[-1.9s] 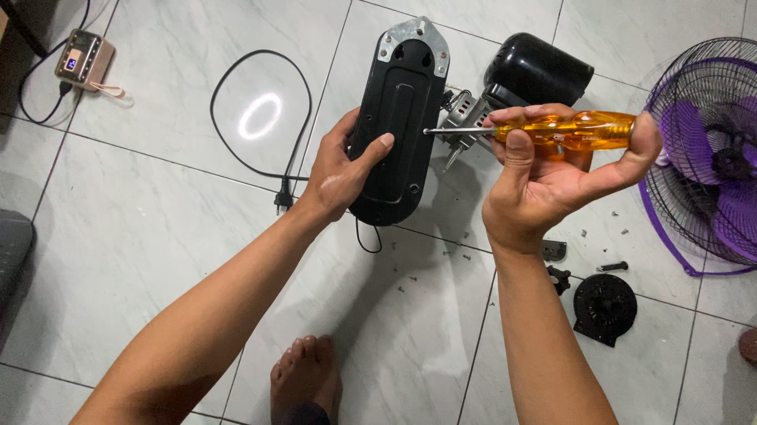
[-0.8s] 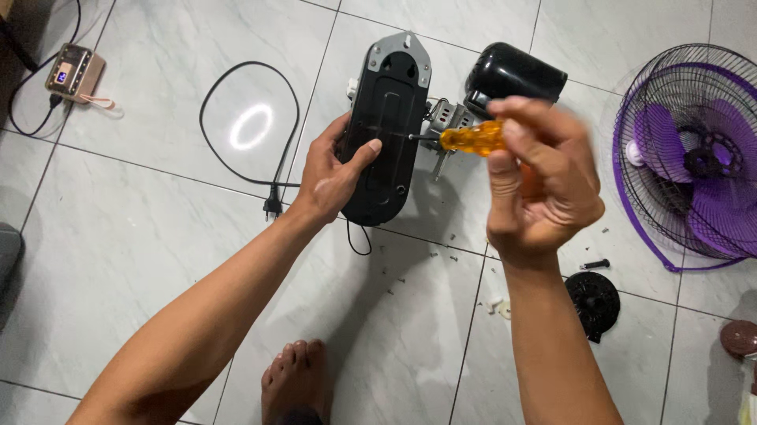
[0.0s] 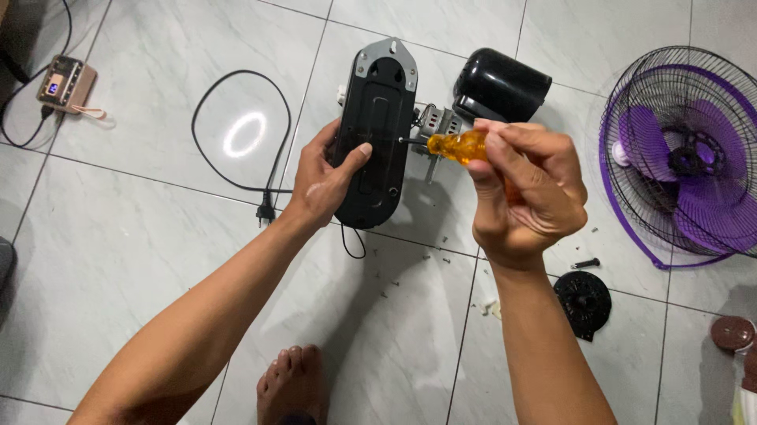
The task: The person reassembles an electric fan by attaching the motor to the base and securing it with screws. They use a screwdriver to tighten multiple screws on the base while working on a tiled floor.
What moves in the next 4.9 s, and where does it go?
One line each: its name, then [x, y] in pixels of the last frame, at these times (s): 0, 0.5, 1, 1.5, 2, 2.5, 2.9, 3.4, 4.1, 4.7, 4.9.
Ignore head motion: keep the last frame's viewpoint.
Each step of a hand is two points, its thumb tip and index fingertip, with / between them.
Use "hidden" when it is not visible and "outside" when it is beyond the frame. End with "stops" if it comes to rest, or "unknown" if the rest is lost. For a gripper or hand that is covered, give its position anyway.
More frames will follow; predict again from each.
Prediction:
orange-handled screwdriver: [461, 145] [463, 146] [464, 147] [466, 144] [459, 139] [455, 134] [446, 138] [468, 144] stops
small metal screw: [401, 141] [403, 139] [406, 139] [406, 138] [410, 141] stops
right hand: [469, 160]/[482, 140] [472, 163]/[482, 150] [480, 159]/[484, 144] [479, 159]/[487, 135] [469, 151]/[473, 131] [449, 151]/[472, 113] [449, 151]/[455, 131] [456, 154]/[472, 127] [488, 153]/[493, 135] [476, 148]/[496, 135] [489, 152]/[498, 129]

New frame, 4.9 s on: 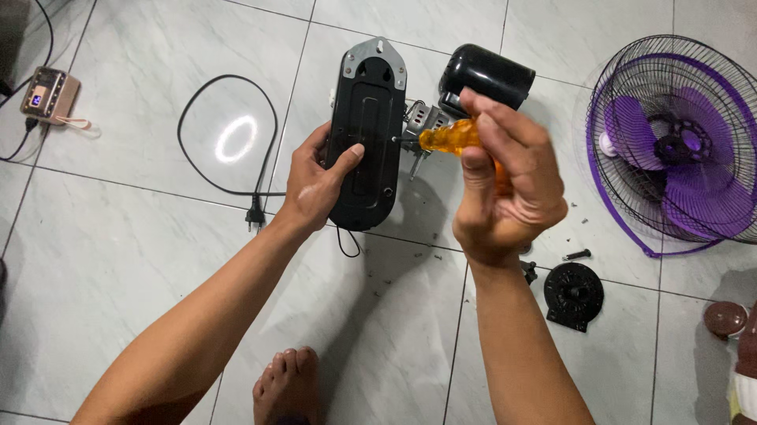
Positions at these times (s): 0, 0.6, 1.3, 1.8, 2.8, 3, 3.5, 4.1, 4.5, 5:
orange-handled screwdriver: [452, 139] [452, 140] [462, 139] [465, 133] [514, 123] [531, 128] [477, 202] [475, 222] [479, 223] [504, 222]
black fan base with attached motor: [367, 137] [371, 143] [375, 145] [375, 145] [374, 143] [370, 150] [369, 163] [366, 176] stops
small metal screw: [394, 139] [398, 146] [403, 146] [405, 146] [408, 135] [407, 147] [399, 229] [402, 248] [407, 245] hidden
left hand: [361, 150]/[356, 122] [365, 153]/[360, 125] [368, 157]/[362, 127] [369, 157]/[362, 129] [367, 156]/[360, 131] [367, 158]/[357, 125] [360, 185]/[355, 136] [396, 236]/[400, 220] [398, 251]/[402, 244] [394, 259]/[407, 249]
right hand: [467, 148]/[475, 124] [454, 143]/[464, 131] [477, 146]/[482, 125] [475, 149]/[477, 126] [479, 122]/[607, 112] [514, 123]/[635, 115] [473, 197]/[534, 176] [473, 216]/[528, 198] [478, 216]/[535, 200] [501, 217]/[561, 204]

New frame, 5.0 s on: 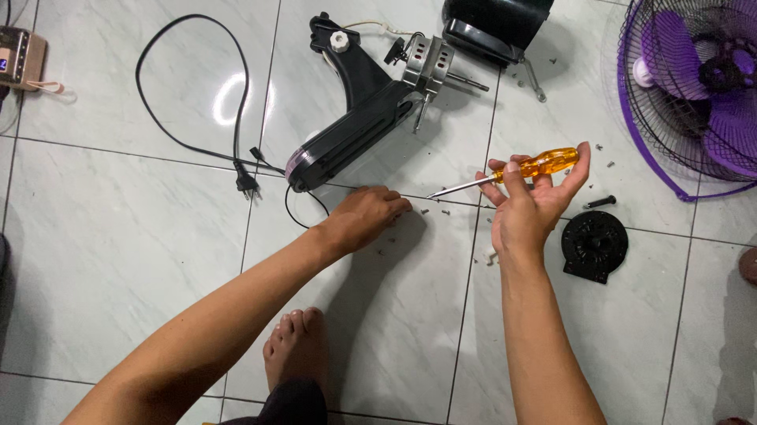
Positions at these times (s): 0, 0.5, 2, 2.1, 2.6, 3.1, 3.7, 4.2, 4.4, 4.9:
orange-handled screwdriver: [513, 172] [525, 171] [474, 134] [473, 135] [500, 111] [500, 111] [500, 111] [500, 111] [500, 111] [474, 129]
black fan base with attached motor: [354, 131] [354, 131] [347, 104] [344, 103] [348, 115] [352, 133] [350, 137] [354, 127] [350, 124] [347, 113]
left hand: [394, 219]/[408, 208] [398, 204]/[405, 178] [290, 98]/[354, 113] [286, 96]/[362, 110] [302, 101]/[362, 122] [308, 119]/[356, 141] [304, 125]/[348, 141] [312, 119]/[355, 139] [303, 115]/[352, 134] [313, 125]/[349, 133]
right hand: [510, 166]/[581, 146] [521, 164]/[596, 146] [482, 112]/[518, 116] [483, 110]/[519, 115] [425, 74]/[433, 55] [405, 37]/[401, 42] [405, 42]/[401, 44] [414, 80]/[420, 58] [421, 94]/[426, 75] [478, 132]/[495, 107]

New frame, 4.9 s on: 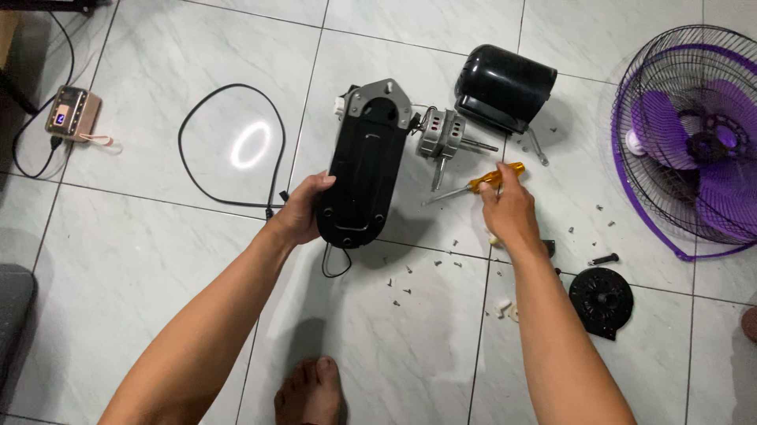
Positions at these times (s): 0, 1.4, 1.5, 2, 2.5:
orange-handled screwdriver: [480, 183] [560, 152] [555, 147] [527, 112] [469, 117]
black fan base with attached motor: [364, 165] [372, 176] [372, 175] [373, 177] [378, 177]
left hand: [333, 176]/[364, 182] [355, 161]/[352, 131] [356, 161]/[351, 133] [357, 158]/[354, 129] [358, 156]/[355, 127]
right hand: [483, 186]/[499, 163] [579, 149]/[572, 152] [571, 140]/[571, 138] [524, 104]/[627, 91] [446, 113]/[566, 98]

